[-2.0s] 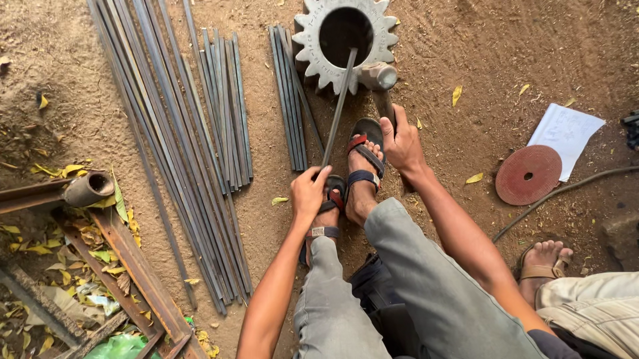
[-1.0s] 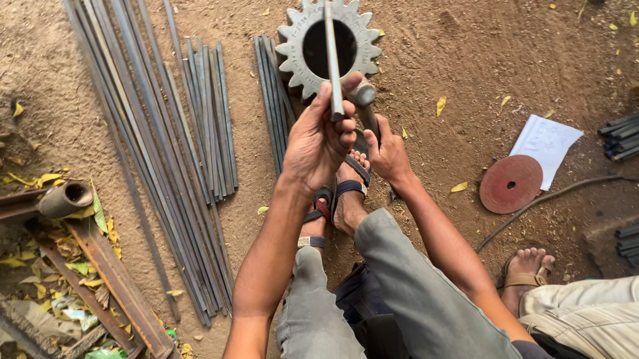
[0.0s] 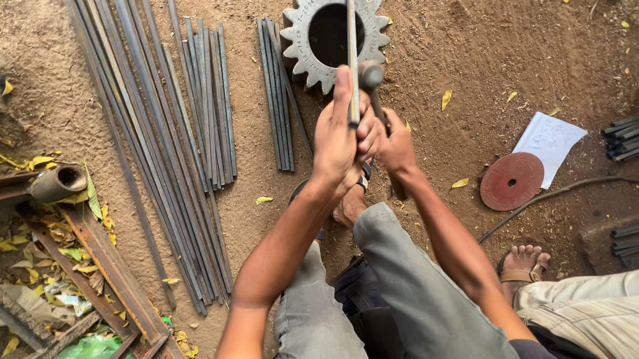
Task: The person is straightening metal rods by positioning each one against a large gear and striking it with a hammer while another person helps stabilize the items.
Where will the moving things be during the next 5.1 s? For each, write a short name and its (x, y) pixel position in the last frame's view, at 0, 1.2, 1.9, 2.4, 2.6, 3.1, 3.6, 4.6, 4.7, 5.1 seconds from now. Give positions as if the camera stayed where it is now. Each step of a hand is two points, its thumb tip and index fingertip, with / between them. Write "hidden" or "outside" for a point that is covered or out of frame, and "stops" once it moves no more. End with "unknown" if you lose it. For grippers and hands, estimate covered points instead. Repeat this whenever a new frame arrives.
sledge hammer with wooden handle: (380, 112) (452, 54) (480, 78) (392, 75) (437, 63) (427, 62) (414, 52) (411, 51) (392, 49) (386, 72)
short square steel rod: (352, 55) (355, 64) (305, 136) (306, 131) (319, 98) (331, 73) (333, 72) (334, 70) (334, 67) (333, 93)
left hand: (336, 85)/(362, 115) (314, 105)/(315, 75) (292, 198)/(285, 176) (299, 190)/(288, 187) (311, 160)/(302, 163) (323, 134)/(314, 134) (325, 133)/(318, 133) (328, 129)/(323, 128) (329, 127)/(323, 128) (323, 152)/(317, 151)
right hand: (367, 124)/(375, 104) (451, 72)/(431, 64) (469, 103)/(449, 73) (392, 74)/(386, 84) (440, 51)/(416, 46) (430, 58)/(411, 49) (414, 53)/(403, 38) (413, 50)/(404, 30) (388, 45)/(381, 40) (381, 62)/(374, 69)

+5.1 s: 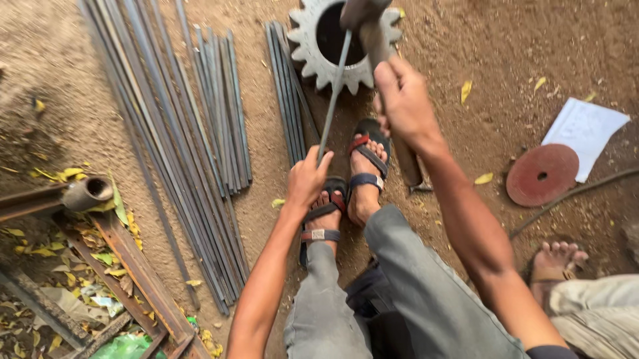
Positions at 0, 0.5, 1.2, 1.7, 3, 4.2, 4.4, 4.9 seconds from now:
sledge hammer with wooden handle: (384, 75) (382, 91) (386, 100) (383, 92) (381, 103) stops
short square steel rod: (334, 95) (330, 131) (328, 133) (326, 131) (327, 53) (224, 109) (232, 121) (245, 122)
left hand: (328, 156)/(322, 155) (317, 180)/(320, 184) (318, 183)/(321, 186) (317, 183)/(311, 191) (310, 78)/(350, 78) (251, 166)/(249, 181) (245, 168)/(236, 187) (295, 160)/(287, 160)
right hand: (378, 66)/(372, 72) (371, 82)/(375, 100) (378, 94)/(377, 107) (379, 97)/(381, 100) (378, 115)/(382, 102) (375, 118)/(378, 109) stops

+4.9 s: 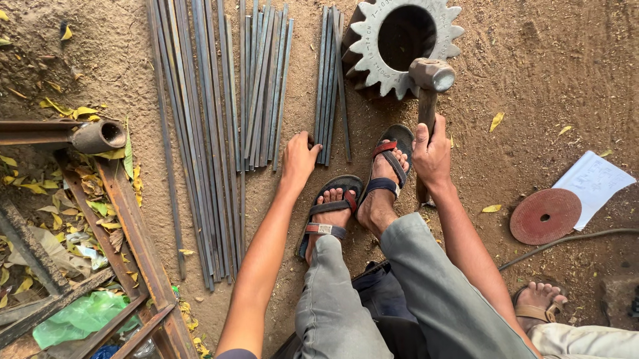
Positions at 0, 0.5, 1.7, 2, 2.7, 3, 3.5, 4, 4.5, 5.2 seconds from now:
sledge hammer with wooden handle: (426, 112) (427, 114) (430, 115) (431, 116) (432, 119) (511, 107) (425, 126) (429, 128) (425, 129) (480, 91)
short square steel rod: (321, 85) (320, 87) (325, 97) (363, 114) (360, 130) (359, 135) (362, 120) (392, 88) (403, 52) (389, 55)
left hand: (319, 146)/(310, 144) (315, 145)/(312, 144) (325, 151)/(326, 136) (335, 192)/(342, 176) (331, 193)/(333, 191) (325, 194)/(318, 185) (336, 182)/(331, 177) (377, 122)/(398, 128) (387, 80)/(425, 79) (370, 117)/(372, 134)
right hand: (421, 123)/(424, 116) (422, 124)/(425, 117) (424, 125)/(428, 116) (425, 126)/(429, 122) (435, 113)/(427, 121) (516, 112)/(494, 111) (422, 136)/(421, 136) (424, 138)/(426, 136) (419, 140)/(421, 136) (469, 110)/(450, 94)

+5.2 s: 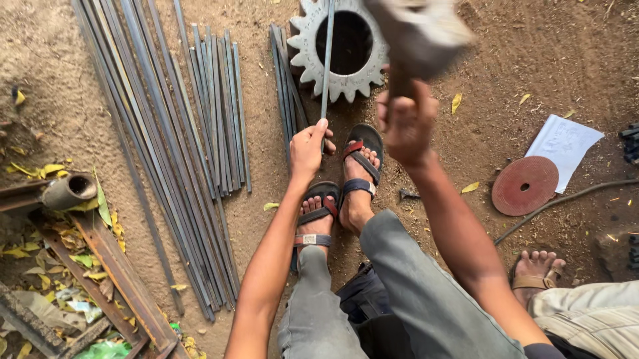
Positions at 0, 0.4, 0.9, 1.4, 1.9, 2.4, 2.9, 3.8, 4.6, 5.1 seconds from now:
sledge hammer with wooden handle: (404, 80) (366, 110) (371, 116) (373, 104) (370, 69) (451, 72) (484, 86) (357, 120) (376, 107) (363, 97)
short square steel rod: (327, 60) (322, 76) (331, 49) (326, 66) (308, 76) (344, 78) (307, 132) (308, 140) (314, 127) (346, 87)
left hand: (322, 121)/(330, 137) (316, 129)/(333, 142) (318, 79)/(351, 94) (322, 113)/(339, 128) (311, 144)/(317, 152) (297, 113)/(302, 95) (289, 190)/(288, 177) (295, 196)/(305, 204) (300, 189)/(308, 194) (339, 118)/(361, 113)
right hand: (396, 99)/(382, 87) (363, 125)/(367, 124) (368, 130)/(367, 127) (366, 133)/(370, 127) (367, 94)/(370, 99) (438, 109)/(429, 102) (464, 124)/(451, 110) (357, 132)/(359, 138) (375, 125)/(367, 130) (364, 129)/(366, 134)

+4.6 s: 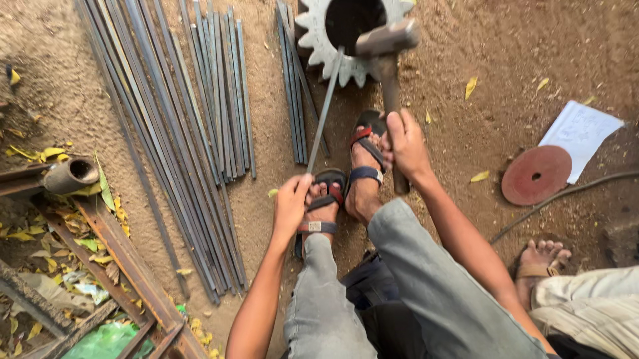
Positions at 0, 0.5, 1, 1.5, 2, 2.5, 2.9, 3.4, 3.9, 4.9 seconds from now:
sledge hammer with wooden handle: (390, 95) (376, 84) (378, 91) (373, 77) (441, 71) (393, 82) (386, 112) (383, 114) (442, 81) (393, 113)
short square steel rod: (323, 115) (361, 73) (357, 47) (361, 48) (341, 76) (337, 76) (356, 59) (358, 53) (344, 67) (262, 83)
left hand: (307, 178)/(314, 183) (351, 108)/(375, 103) (336, 74)/(384, 62) (337, 75)/(377, 93) (339, 126)/(342, 143) (334, 139)/(338, 150) (338, 87)/(376, 93) (338, 74)/(374, 92) (338, 125)/(340, 137) (296, 150)/(279, 139)
right hand: (388, 115)/(379, 119) (376, 118)/(378, 123) (368, 135)/(373, 129) (370, 140)/(372, 135) (420, 114)/(409, 117) (389, 128)/(389, 133) (381, 148)/(385, 150) (378, 149)/(380, 152) (423, 133)/(415, 136) (390, 147)/(395, 151)

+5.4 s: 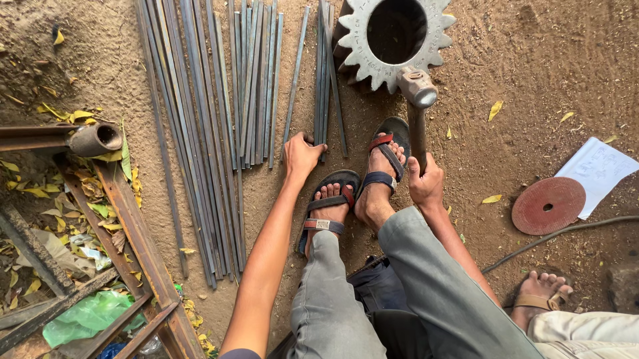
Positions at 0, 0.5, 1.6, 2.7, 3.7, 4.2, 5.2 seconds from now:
sledge hammer with wooden handle: (417, 128) (417, 130) (425, 112) (413, 121) (409, 119) (413, 110) (422, 99)
short square steel rod: (318, 83) (312, 83) (355, 129) (374, 83) (406, 57) (418, 59) (370, 73)
left hand: (323, 148)/(311, 145) (325, 165)/(318, 140) (325, 199)/(323, 190) (355, 138)/(361, 142) (384, 83)/(415, 100) (398, 75)/(420, 110) (365, 143)/(363, 157)
right hand: (409, 157)/(413, 163) (410, 159)/(414, 166) (432, 159)/(426, 174) (412, 158)/(408, 168) (405, 157)/(400, 165) (408, 157)/(401, 164) (414, 151)/(410, 152)

